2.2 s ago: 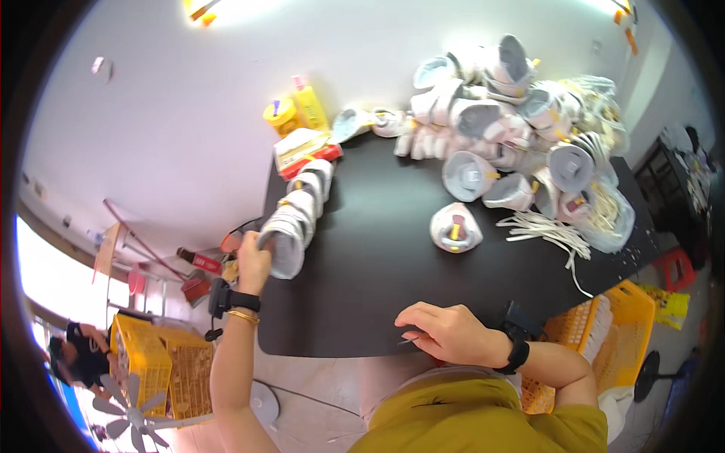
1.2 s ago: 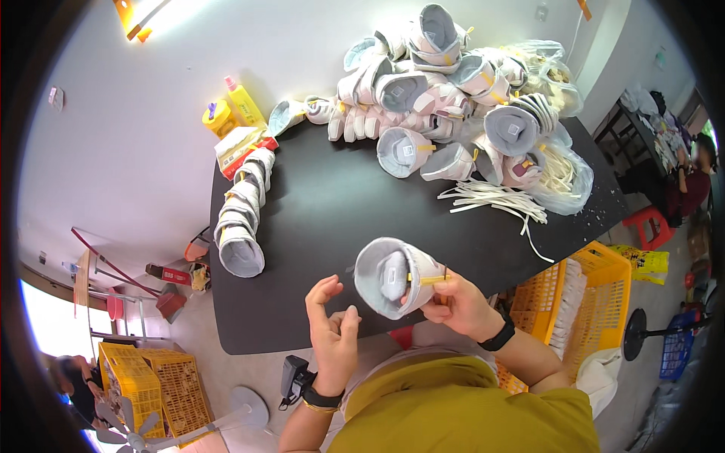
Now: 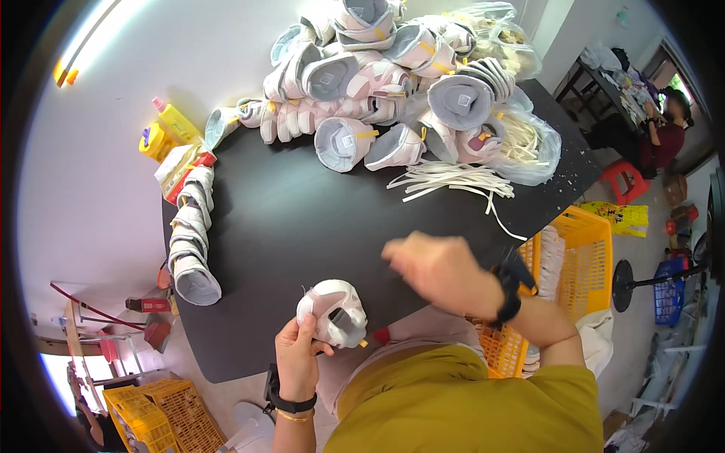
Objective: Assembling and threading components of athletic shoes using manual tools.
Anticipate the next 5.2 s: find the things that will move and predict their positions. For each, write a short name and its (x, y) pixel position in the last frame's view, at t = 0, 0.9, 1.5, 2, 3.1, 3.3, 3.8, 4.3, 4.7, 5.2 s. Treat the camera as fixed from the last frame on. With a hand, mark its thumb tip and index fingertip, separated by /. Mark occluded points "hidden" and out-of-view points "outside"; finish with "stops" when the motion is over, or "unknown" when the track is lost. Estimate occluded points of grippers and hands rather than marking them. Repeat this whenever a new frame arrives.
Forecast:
orange-handled lacing awl: hidden (363, 303) (362, 309) hidden hidden hidden (361, 324) hidden hidden hidden
flat white shoelace: hidden (345, 307) (330, 274) (331, 269) (345, 267) (346, 266) (349, 270) stops
left hand: (307, 315)/(322, 314) (338, 322)/(339, 309) (345, 324)/(340, 314) (334, 320)/(331, 307) (337, 326)/(335, 314) (335, 323)/(337, 315) (338, 324)/(339, 318) (339, 333)/(333, 319) (340, 332)/(335, 320) (333, 322)/(331, 312)
right hand: (401, 266)/(393, 256) (359, 314)/(361, 306) (357, 317)/(363, 307) (371, 321)/(365, 306) (372, 327)/(368, 320) (370, 325)/(364, 319) (376, 329)/(375, 327) (375, 332)/(371, 327) (375, 330)/(375, 327) (368, 326)/(374, 323)

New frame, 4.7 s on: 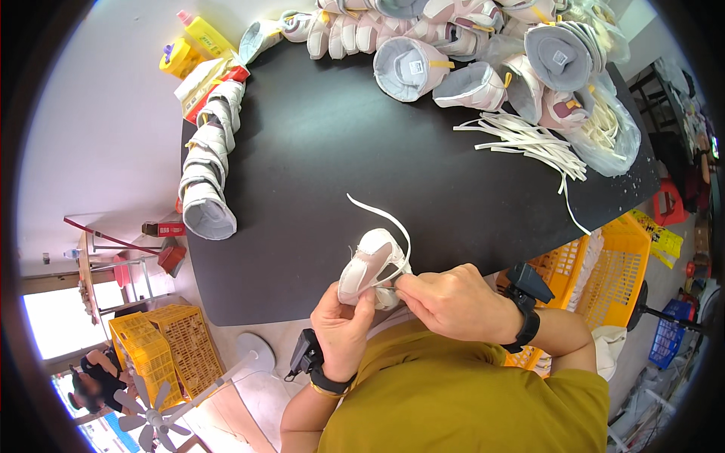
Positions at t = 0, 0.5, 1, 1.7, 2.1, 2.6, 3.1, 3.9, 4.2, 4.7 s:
white and pink shoe upper: (372, 266) (371, 260) (372, 236) (369, 245) (343, 252) (319, 259) (373, 300) (361, 273) (376, 284) (370, 274)
orange-handled lacing awl: hidden hidden hidden hidden (360, 272) (394, 323) (375, 259) (381, 272) (396, 246) (396, 263)
flat white shoelace: (395, 221) (399, 220) (400, 202) (398, 202) (386, 209) (378, 236) (413, 262) (442, 226) (374, 276) (377, 283)
left hand: (370, 293)/(366, 278) (364, 279)/(363, 266) (363, 266)/(363, 242) (363, 272)/(365, 256) (330, 269)/(333, 248) (309, 279)/(313, 259) (357, 321)/(368, 311) (369, 311)/(381, 294) (371, 313)/(388, 302) (366, 305)/(375, 292)
right hand: (411, 298)/(412, 294) (403, 291)/(411, 289) (385, 274)/(394, 273) (375, 272)/(382, 283) (377, 285)/(385, 277) (413, 319)/(414, 312) (388, 285)/(378, 262) (374, 286)/(374, 277) (373, 251)/(377, 256) (379, 271)/(387, 269)

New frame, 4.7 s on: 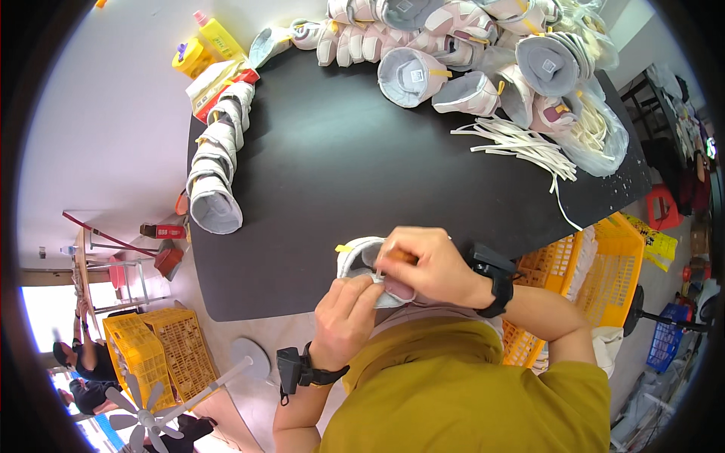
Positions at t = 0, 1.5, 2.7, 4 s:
white and pink shoe upper: (372, 267) (354, 262) (357, 265) (354, 269)
orange-handled lacing awl: (397, 256) hidden hidden (378, 295)
flat white shoelace: (378, 275) (365, 237) (381, 281) (369, 298)
left hand: (367, 299)/(377, 285) (353, 288)/(357, 268) (356, 287)/(353, 266) (354, 291)/(346, 269)
right hand: (381, 263)/(388, 262) (374, 287)/(375, 270) (384, 295)/(385, 282) (392, 303)/(390, 296)

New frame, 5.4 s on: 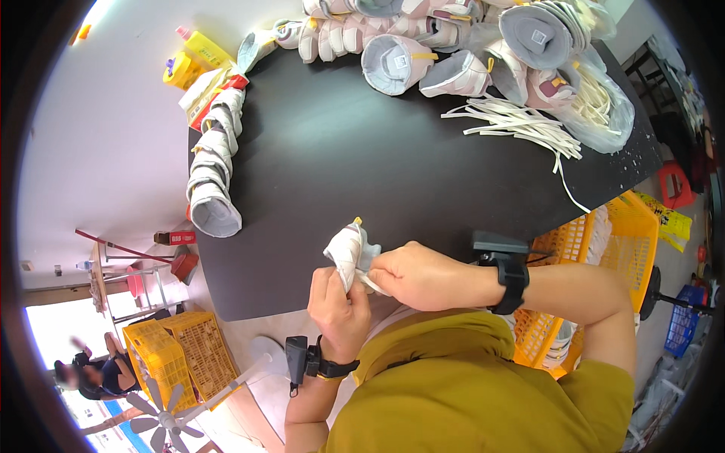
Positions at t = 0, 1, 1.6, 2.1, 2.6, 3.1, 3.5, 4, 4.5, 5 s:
white and pink shoe upper: (351, 251) (346, 250) (372, 273) (384, 277) (379, 274) (379, 274) (372, 264) (366, 260) (368, 265) (361, 263)
orange-handled lacing awl: hidden (373, 273) (385, 261) (380, 245) (365, 229) (356, 221) (369, 189) (390, 285) (405, 283) (401, 285)
flat white shoelace: (369, 282) (366, 288) (384, 289) (400, 290) (367, 259) (364, 251) (370, 274) (374, 277) stops
left hand: (350, 279)/(348, 269) (340, 284)/(344, 270) (372, 298)/(381, 291) (365, 297)/(370, 292) (358, 284)/(361, 275) (365, 287)/(363, 280) (358, 273)/(362, 264) (367, 283)/(367, 263) (368, 285)/(366, 270) (366, 280)/(363, 268)
right hand: (371, 281)/(377, 284) (397, 284)/(405, 279) (393, 283)/(383, 276) (373, 265)/(368, 245) (367, 246)/(371, 243) (364, 233)/(369, 233) (360, 195)/(367, 193) (374, 280)/(369, 266) (388, 290)/(390, 286) (388, 293)/(392, 281)

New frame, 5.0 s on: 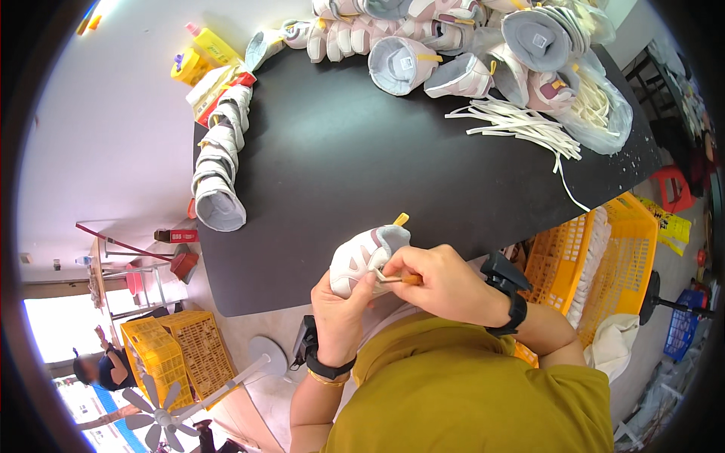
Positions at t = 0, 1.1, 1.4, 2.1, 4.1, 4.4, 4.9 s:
white and pink shoe upper: (366, 257) (366, 261) (358, 255) (345, 253) (370, 263) (376, 263) (362, 240)
orange-handled lacing awl: (404, 280) (397, 275) (393, 280) (372, 266) (406, 261) (409, 277) (411, 252)
flat white shoelace: (379, 274) (379, 277) (378, 272) (364, 265) (381, 277) (386, 276) (372, 237)
left hand: (371, 274)/(367, 263) (369, 277)/(362, 265) (363, 280)/(362, 263) (347, 270)/(350, 257) (362, 271)/(364, 256) (370, 266)/(372, 253) (379, 293)/(367, 277)
right hand: (392, 288)/(396, 275) (409, 285)/(404, 273) (399, 292)/(396, 286) (375, 278)/(385, 280) (400, 267)/(404, 262) (403, 285)/(403, 281) (383, 253)/(383, 253)

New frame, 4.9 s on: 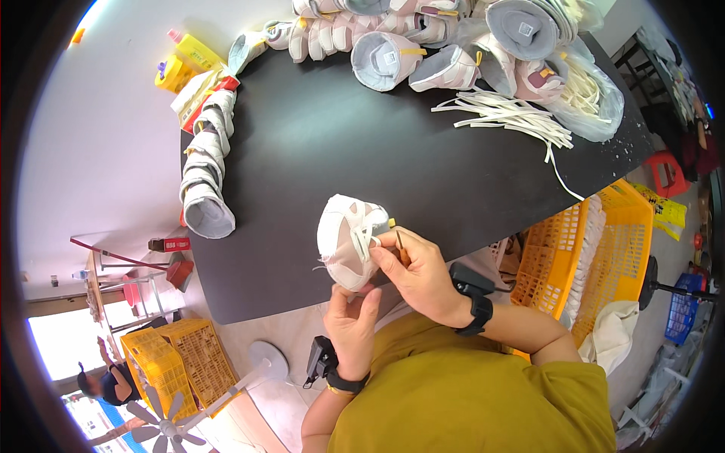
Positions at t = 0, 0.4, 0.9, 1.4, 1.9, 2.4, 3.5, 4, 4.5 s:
white and pink shoe upper: (351, 240) (342, 252) (340, 245) (351, 246) (350, 246) (351, 245) (346, 249) (354, 252) (342, 247)
orange-handled lacing awl: (402, 250) (404, 246) (406, 240) (413, 240) (419, 244) (418, 244) (379, 274) (377, 277) hidden
flat white shoelace: (361, 237) (357, 249) (358, 242) (365, 242) (365, 243) (364, 243) (365, 250) (376, 258) (368, 247)
left hand: (372, 293)/(359, 277) (352, 283)/(331, 274) (346, 275)/(348, 266) (364, 279)/(364, 263) (364, 277)/(361, 260) (370, 275)/(361, 259) (361, 277)/(349, 260) (358, 281)/(353, 269) (350, 273)/(349, 264)
right hand: (373, 252)/(374, 252) (364, 271)/(358, 276) (374, 254)/(364, 257) (377, 250)/(374, 253) (379, 256)/(377, 256) (380, 252)/(379, 256) (390, 284)/(386, 276) (384, 282)/(385, 301) (368, 276)/(376, 286)

